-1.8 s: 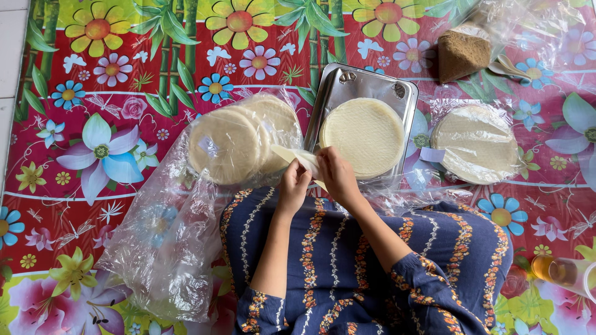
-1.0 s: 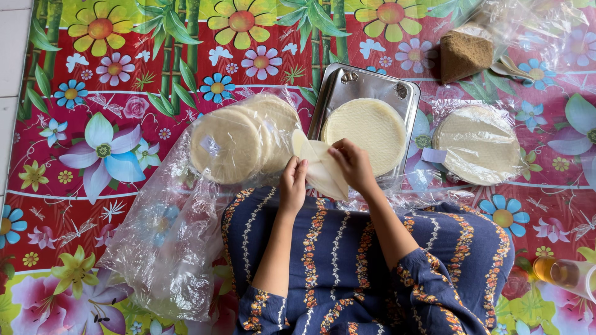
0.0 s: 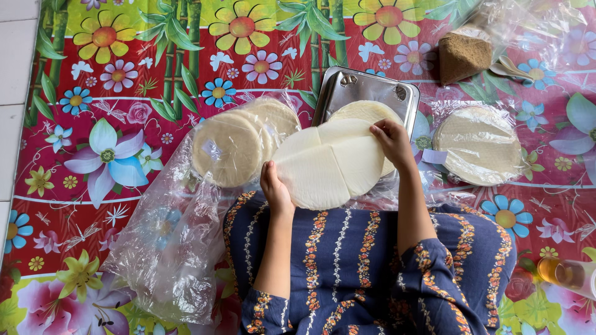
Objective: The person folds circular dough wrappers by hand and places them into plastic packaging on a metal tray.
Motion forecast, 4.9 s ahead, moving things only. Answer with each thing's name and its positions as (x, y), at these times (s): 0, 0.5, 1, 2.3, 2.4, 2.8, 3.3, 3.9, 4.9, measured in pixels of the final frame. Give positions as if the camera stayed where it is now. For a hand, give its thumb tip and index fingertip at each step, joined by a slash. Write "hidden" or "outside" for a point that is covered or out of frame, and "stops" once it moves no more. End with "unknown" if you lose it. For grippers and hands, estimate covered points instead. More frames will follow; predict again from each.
single round dough wrapper: (354, 154) (367, 153) (363, 145) (366, 139) (367, 139) (367, 139) (364, 141) (364, 139) hidden
single round dough wrapper: (310, 170) (305, 172) (282, 177) (274, 190) (274, 190) (275, 190) (283, 181) (314, 167) (365, 143)
stack of round dough wrappers: (369, 121) (369, 121) (369, 121) (369, 121) (369, 121) (369, 121) (369, 121) (369, 121) (368, 149)
left hand: (269, 163)/(277, 159) (258, 167)/(262, 162) (236, 177)/(236, 173) (245, 172)/(251, 170) (245, 171)/(251, 170) (247, 169)/(255, 170) (267, 165)/(272, 167) (307, 170)/(307, 161) (344, 155)/(323, 146)
right hand: (372, 128)/(373, 132) (387, 121)/(392, 122) (396, 120)/(402, 123) (351, 166)/(355, 154) (350, 169)/(356, 156) (350, 168)/(353, 167) (348, 170)/(352, 160) (339, 157)/(332, 143) (388, 138)/(412, 124)

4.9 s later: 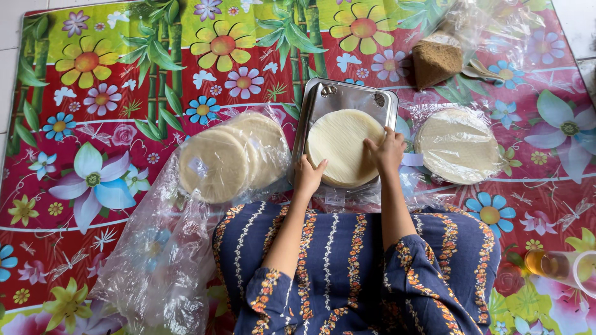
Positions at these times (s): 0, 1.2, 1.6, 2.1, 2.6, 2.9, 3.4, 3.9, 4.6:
stack of round dough wrappers: (346, 149) (337, 134) (353, 140) (418, 121) (414, 149) (416, 158) (412, 165) (380, 168) (370, 149)
small clear plastic bag: (363, 198) (363, 198) (364, 202) (336, 181) (327, 151) (331, 148) (328, 137) (327, 133) (357, 137)
left hand: (327, 161)/(306, 153) (332, 146)/(319, 144) (344, 183)/(339, 171) (299, 137)/(286, 123) (331, 165)/(347, 155) (372, 182)/(360, 158) (351, 166)/(352, 163) (348, 150)/(353, 139) (371, 168)/(381, 157)
right hand: (367, 142)/(387, 128) (332, 166)/(347, 135) (368, 146)/(373, 149) (427, 136)/(432, 137) (424, 163)/(430, 161) (428, 171)/(432, 168) (435, 179)/(434, 171) (390, 184)/(395, 181) (376, 176)/(377, 166)

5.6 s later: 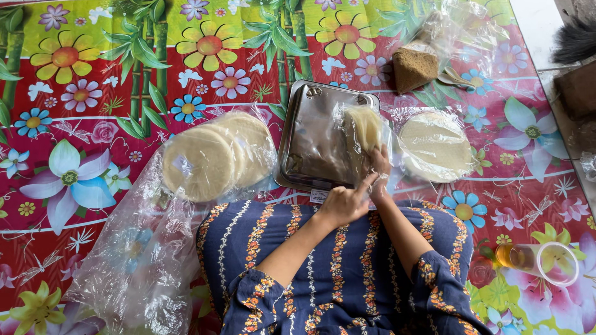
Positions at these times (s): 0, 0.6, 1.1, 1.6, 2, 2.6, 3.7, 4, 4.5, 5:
stack of round dough wrappers: (363, 138) (360, 134) (359, 138) (358, 140) (361, 140) (362, 143) (352, 135) stops
left hand: (367, 201)/(374, 172) (356, 191)/(362, 167) (348, 188)/(352, 163) (347, 188)/(349, 165) (350, 190)/(351, 166) (350, 191)/(354, 169) (344, 190)/(348, 168) (347, 192)/(349, 171) (349, 192)/(349, 172) (344, 188)/(346, 169)
right hand: (367, 156)/(369, 154) (363, 151)/(365, 140) (372, 151)/(375, 143) (364, 159)/(372, 139) (359, 150)/(366, 127) (348, 146)/(353, 124) (351, 133)/(366, 116) (355, 132)/(373, 122) (326, 142)/(326, 123) (324, 162)/(323, 142)

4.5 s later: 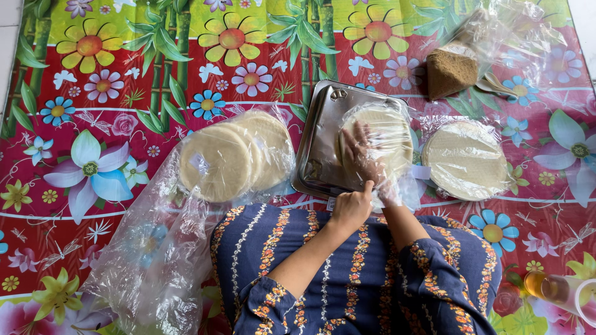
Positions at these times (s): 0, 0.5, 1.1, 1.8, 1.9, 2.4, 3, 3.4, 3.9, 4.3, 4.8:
stack of round dough wrappers: (374, 144) (373, 144) (372, 138) (373, 144) (373, 144) (376, 150) (372, 149) (373, 150) (371, 153) stops
left hand: (369, 201)/(370, 180) (363, 196)/(367, 177) (343, 188)/(348, 174) (329, 189)/(334, 181) (331, 190)/(335, 178) (335, 160)/(339, 155) (350, 168)/(335, 147) (347, 168)/(344, 162) (335, 162)/(337, 163) (333, 165)/(329, 161) (346, 174)/(343, 163)
right hand: (348, 148)/(349, 128) (344, 168)/(345, 147) (339, 154)/(339, 135) (375, 217)/(377, 198) (378, 228)/(380, 198) (408, 189)/(407, 185) (413, 179)/(424, 169) (405, 209)/(401, 189) (418, 185)/(414, 187) (412, 180)/(417, 184) (393, 191)/(397, 175)

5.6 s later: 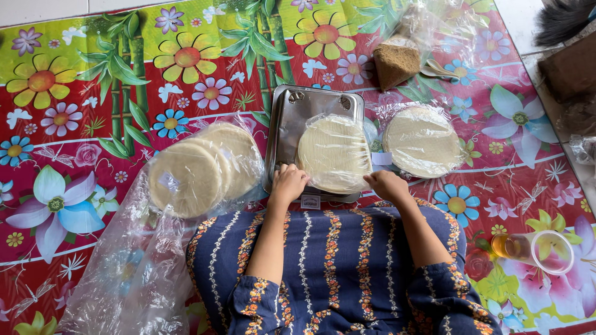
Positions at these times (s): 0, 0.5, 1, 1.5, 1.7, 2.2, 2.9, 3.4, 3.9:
stack of round dough wrappers: (334, 154) (335, 157) (337, 151) (330, 158) (335, 163) (427, 137) (422, 141) stops
small clear plastic bag: (335, 154) (336, 157) (337, 151) (330, 156) (335, 163) (427, 137) (423, 141) stops
left hand: (309, 178)/(305, 178) (309, 175)/(298, 172) (316, 168)/(319, 177) (309, 159)/(317, 165) (296, 152)/(305, 159) (306, 154)/(312, 158) (309, 158)/(312, 161) (203, 174)/(204, 167) unknown
right hand: (365, 177)/(371, 184) (367, 180)/(362, 173) (349, 188)/(340, 168) (341, 187)/(339, 178) (353, 174)/(348, 171) (443, 135)/(434, 128) (440, 155)/(458, 156) (440, 148)/(457, 142) (418, 144)/(430, 134)

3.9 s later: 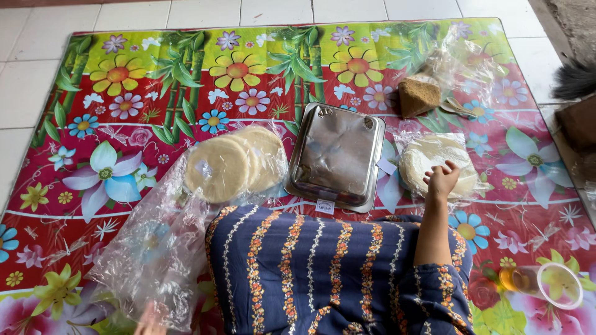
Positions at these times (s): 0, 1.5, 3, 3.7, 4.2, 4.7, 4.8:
labeled packet of dough wrappers: (217, 170) (224, 164) (240, 161) (245, 162) (348, 171) (376, 162) (375, 161)
large clear plastic bag: hidden (162, 236) (170, 249) (157, 245) stops
small white paper label: (386, 167) (386, 167) (386, 167) (402, 165) hidden hidden hidden
right hand: (436, 165)/(448, 158) (419, 171)/(427, 162) (414, 169)/(419, 160) (399, 169)/(403, 161) (394, 167)/(386, 170) (421, 165)/(409, 169) (423, 164)/(411, 170)

